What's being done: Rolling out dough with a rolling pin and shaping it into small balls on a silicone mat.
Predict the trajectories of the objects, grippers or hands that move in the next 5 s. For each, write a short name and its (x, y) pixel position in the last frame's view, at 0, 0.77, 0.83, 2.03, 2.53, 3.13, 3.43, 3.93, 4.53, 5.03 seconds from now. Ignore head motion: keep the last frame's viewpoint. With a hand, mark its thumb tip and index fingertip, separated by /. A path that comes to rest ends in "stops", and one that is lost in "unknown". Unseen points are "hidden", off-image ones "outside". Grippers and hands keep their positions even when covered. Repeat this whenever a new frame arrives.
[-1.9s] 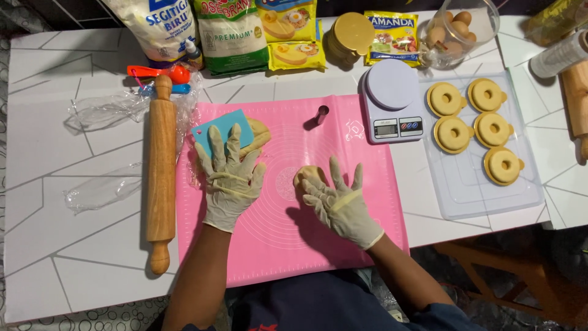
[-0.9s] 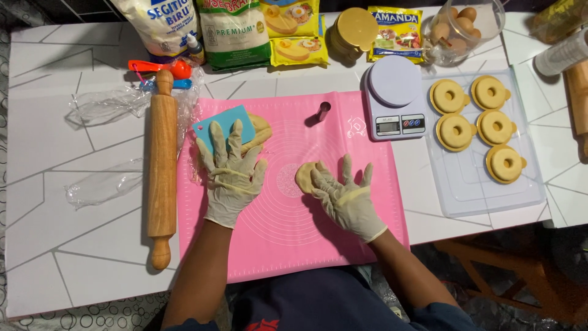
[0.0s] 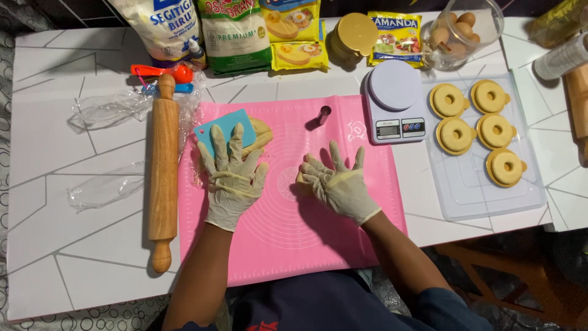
right hand: (316, 183)/(302, 166) (295, 193)/(293, 173) (299, 196)/(295, 178) (326, 206)/(318, 189) (320, 197)/(316, 180) (319, 191)/(311, 178) (308, 192)/(304, 180) (315, 185)/(304, 174) (295, 196)/(292, 175) (317, 206)/(308, 189)

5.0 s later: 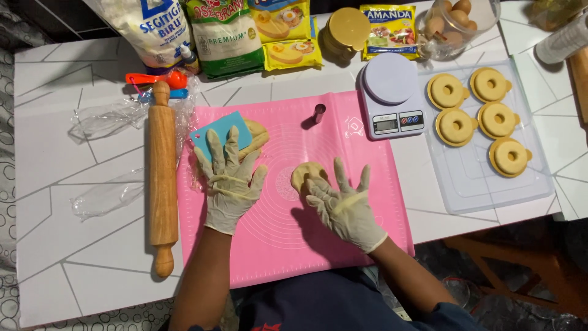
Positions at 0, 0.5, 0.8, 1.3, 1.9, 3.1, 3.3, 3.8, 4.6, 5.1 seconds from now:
right hand: (316, 204)/(307, 187) (308, 194)/(301, 180) (297, 198)/(294, 182) (298, 191)/(288, 177) (317, 178)/(306, 163) (304, 202)/(301, 184) (295, 199)/(291, 183) (295, 189)/(289, 173) (298, 177)/(292, 162) (323, 180)/(309, 163)

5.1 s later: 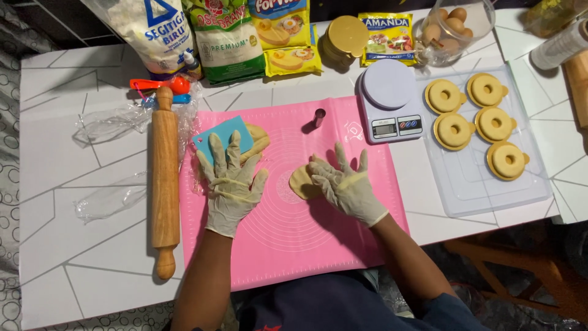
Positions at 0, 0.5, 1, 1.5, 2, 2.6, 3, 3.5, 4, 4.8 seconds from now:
small piece of pale dough: (305, 181) (305, 181) (308, 181) (309, 180) (309, 181) (309, 181) (309, 181) (317, 176) (320, 173) (332, 175)
right hand: (323, 184)/(309, 167) (318, 197)/(315, 173) (312, 210)/(314, 184) (300, 219)/(301, 192) (301, 220)/(299, 195) (294, 188)/(282, 163) (314, 210)/(303, 186) (297, 213)/(289, 183) (289, 212)/(279, 182) (339, 201)/(312, 197)

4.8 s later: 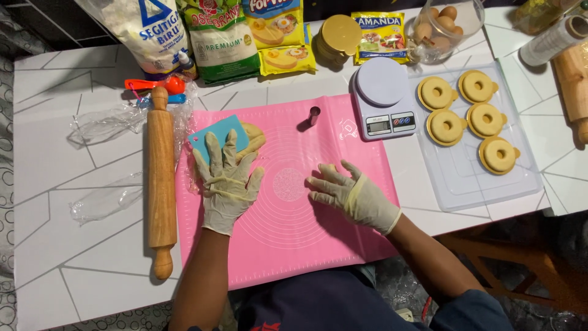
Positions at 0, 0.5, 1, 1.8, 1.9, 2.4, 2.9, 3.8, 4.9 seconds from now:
small piece of pale dough: (327, 172) (323, 171) (320, 182) (316, 178) (318, 179) (318, 178) (313, 174) (317, 175) (318, 178)
right hand: (334, 197)/(307, 193) (316, 188)/(313, 182) (326, 193)/(317, 175) (310, 192)/(312, 177) (317, 197)/(314, 181) (317, 183)/(320, 179) (308, 182)/(313, 162) (325, 192)/(324, 168) (324, 179)/(321, 169)

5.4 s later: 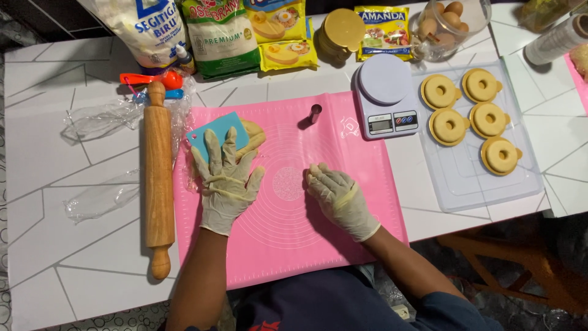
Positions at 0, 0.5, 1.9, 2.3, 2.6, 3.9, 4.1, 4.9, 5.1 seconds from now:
small piece of pale dough: (315, 175) (316, 176) (313, 172) (362, 163) (339, 165) (329, 157) (327, 171) (318, 160) (333, 155)
left hand: (264, 166)/(260, 144) (264, 168)/(260, 145) (262, 168)/(258, 147) (261, 170)/(257, 148) (262, 169)/(257, 148) (263, 164)/(258, 156) (259, 159)/(253, 158) (249, 147)/(249, 135) (247, 149)/(247, 136)
right hand: (309, 186)/(307, 178) (319, 187)/(317, 165) (308, 175)/(304, 166) (367, 139)/(357, 139) (338, 149)/(341, 154) (327, 139)/(315, 137) (321, 148)/(311, 149) (324, 146)/(314, 136) (341, 130)/(323, 134)

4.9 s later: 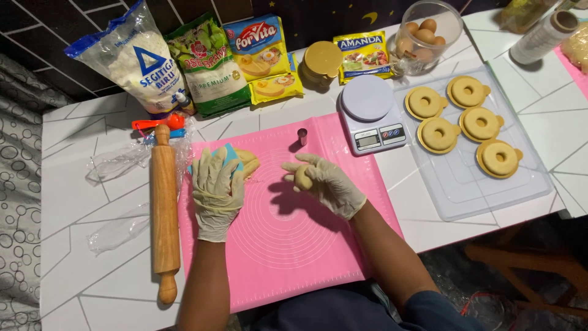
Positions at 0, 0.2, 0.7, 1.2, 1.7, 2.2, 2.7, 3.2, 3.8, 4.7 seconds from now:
small piece of pale dough: (304, 178) (321, 172) (316, 170) (305, 170) (327, 178) (316, 182) (316, 178) (320, 179) (321, 168) (328, 181)
right hand: (307, 165)/(299, 156) (326, 148)/(310, 153) (323, 157)/(308, 152) (318, 159)/(305, 154) (321, 152)/(313, 164) (315, 155)/(311, 176) (318, 150)/(303, 164) (324, 152)/(303, 158) (324, 155)/(308, 150) (328, 148)/(325, 171)

